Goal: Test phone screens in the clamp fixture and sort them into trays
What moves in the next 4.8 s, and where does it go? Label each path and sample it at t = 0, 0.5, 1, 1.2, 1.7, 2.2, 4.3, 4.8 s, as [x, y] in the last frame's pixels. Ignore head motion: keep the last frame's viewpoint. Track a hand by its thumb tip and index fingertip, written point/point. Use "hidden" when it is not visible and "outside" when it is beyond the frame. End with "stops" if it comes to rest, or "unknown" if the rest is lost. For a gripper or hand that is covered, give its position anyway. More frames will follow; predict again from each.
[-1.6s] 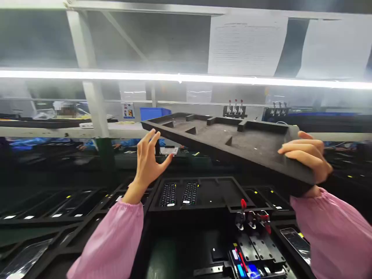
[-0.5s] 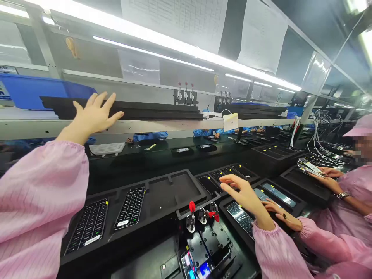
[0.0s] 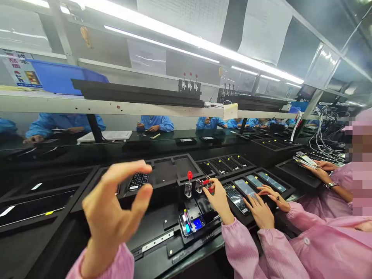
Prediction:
four-slot black foam tray: [225, 165] [225, 165] [225, 165] [225, 165] [225, 165] [225, 165] [223, 163] [222, 154]
phone with yellow sticker: [192, 223] [198, 222] [162, 240] [139, 250] [139, 252] [136, 254] [165, 161] [165, 161]
phone with yellow sticker: [208, 168] [208, 168] [208, 168] [208, 168] [208, 168] [208, 168] [206, 167] [207, 150]
phone with yellow sticker: [220, 166] [220, 166] [220, 166] [220, 166] [220, 166] [220, 166] [218, 165] [218, 153]
phone with yellow sticker: [231, 164] [231, 164] [231, 164] [231, 164] [231, 164] [231, 164] [229, 162] [228, 156]
black sliding fixture carriage: [193, 228] [199, 229] [153, 247] [119, 235] stops
red-handled toggle clamp: [212, 188] [215, 179] stops
left hand: [151, 182]/[144, 165] [189, 248]/[181, 215] [140, 271]/[138, 230] [114, 254]/[110, 234] [97, 250]/[104, 238] [91, 250]/[102, 240] unknown
right hand: [207, 188]/[208, 184] [240, 194]/[235, 189] [182, 255]/[179, 245] [159, 252]/[160, 224] [167, 234]/[157, 219] [164, 236]/[153, 215] [207, 179]/[209, 176] [208, 159]/[210, 156]

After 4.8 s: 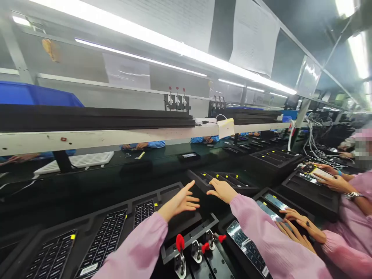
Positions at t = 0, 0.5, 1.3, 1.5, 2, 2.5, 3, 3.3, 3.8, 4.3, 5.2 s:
four-slot black foam tray: [224, 182] [180, 184] [126, 230] [129, 226] stops
phone with yellow sticker: [205, 178] [160, 177] [33, 272] [36, 269] [36, 269] [36, 269] [36, 269] [36, 269] [36, 269] [41, 263] outside
phone with yellow sticker: [219, 178] [184, 179] [108, 233] [111, 231] stops
phone with yellow sticker: [231, 181] [201, 182] [148, 215] stops
phone with yellow sticker: [243, 183] [212, 184] [174, 196] [177, 199] stops
left hand: [194, 182]/[197, 191] [142, 179]/[147, 180] outside [41, 252]/[40, 239] [66, 247]/[64, 236] [51, 238]/[52, 230] [41, 259]/[53, 257] [77, 234]/[74, 227] [80, 231]/[76, 222] [73, 229]/[56, 207] outside
right hand: [207, 193]/[209, 186] [211, 196]/[209, 183] [182, 226]/[179, 223] [139, 234]/[141, 230] [122, 228]/[116, 231] [159, 200]/[144, 206] [182, 202]/[163, 207] [174, 206]/[156, 211] [176, 220]/[155, 224] [172, 224]/[155, 226] outside

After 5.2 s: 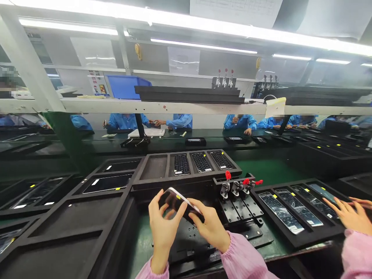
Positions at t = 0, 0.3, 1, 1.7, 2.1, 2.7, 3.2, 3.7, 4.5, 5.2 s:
phone with yellow sticker: [181, 205] [185, 231] [183, 237] [184, 237] [189, 235] [197, 232] [198, 233] [209, 230] [209, 228] [212, 226]
black sliding fixture carriage: [187, 243] [187, 243] [187, 243] [187, 243] [187, 243] [199, 241] [200, 240] [211, 237] [211, 234] [213, 232]
red-handled toggle clamp: [228, 176] [228, 176] [228, 176] [228, 176] [228, 176] [228, 176] [228, 176] [229, 175] [229, 201] [227, 200]
left hand: [182, 204]/[164, 192] [164, 233]/[165, 222] [163, 232]/[166, 219] [168, 225]/[172, 217] [177, 266]/[179, 217] [180, 253]/[185, 215] [179, 255]/[185, 215] [198, 215]/[198, 213] [191, 219]/[194, 220] [192, 219]/[195, 208]
right hand: [193, 215]/[188, 201] [197, 229]/[185, 219] [191, 230]/[183, 221] [194, 246]/[195, 232] [212, 238]/[209, 228] [220, 228]/[214, 216] [230, 212]/[227, 201] [227, 181]/[229, 167] [230, 217]/[232, 201] [200, 254]/[200, 241]

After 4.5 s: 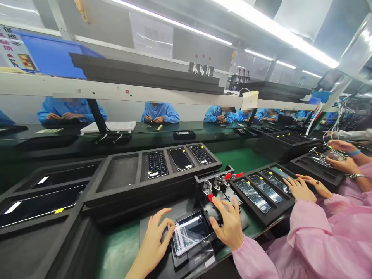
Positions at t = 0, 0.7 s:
left hand: [171, 227]/[174, 227] [173, 226]/[175, 213]
right hand: [214, 216]/[216, 199] [183, 264]/[182, 248]

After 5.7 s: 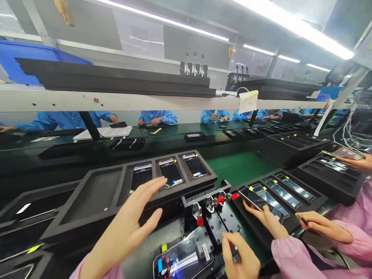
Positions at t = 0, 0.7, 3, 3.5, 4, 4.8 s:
phone with yellow sticker: [183, 260] [177, 271] [185, 248] [185, 248] [185, 248] [188, 263]
black sliding fixture carriage: [184, 264] outside [183, 249] [183, 249] [183, 249] [191, 271]
red-handled toggle clamp: [221, 200] [221, 200] [221, 200] [221, 200] [221, 200] [214, 218]
left hand: [161, 207]/[166, 182] outside/[164, 255] [161, 166]/[166, 162] [186, 162]/[187, 155] [183, 157]/[185, 148] outside/[176, 247]

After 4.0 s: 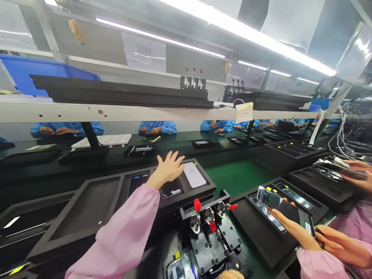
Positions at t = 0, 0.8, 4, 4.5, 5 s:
phone with yellow sticker: [183, 270] outside [204, 275] [204, 278] [202, 278]
black sliding fixture carriage: [181, 270] outside outside outside outside
red-handled toggle clamp: [213, 226] [213, 234] [221, 217] stops
red-handled toggle clamp: [234, 207] [234, 207] [234, 207] [226, 223] [231, 205]
left hand: [182, 167]/[184, 158] outside/[174, 266] [120, 222]/[126, 201] outside/[184, 261] outside/[183, 259]
right hand: [292, 221]/[278, 200] [213, 231]/[218, 227] outside [221, 221]/[230, 211] [238, 225]/[257, 208]

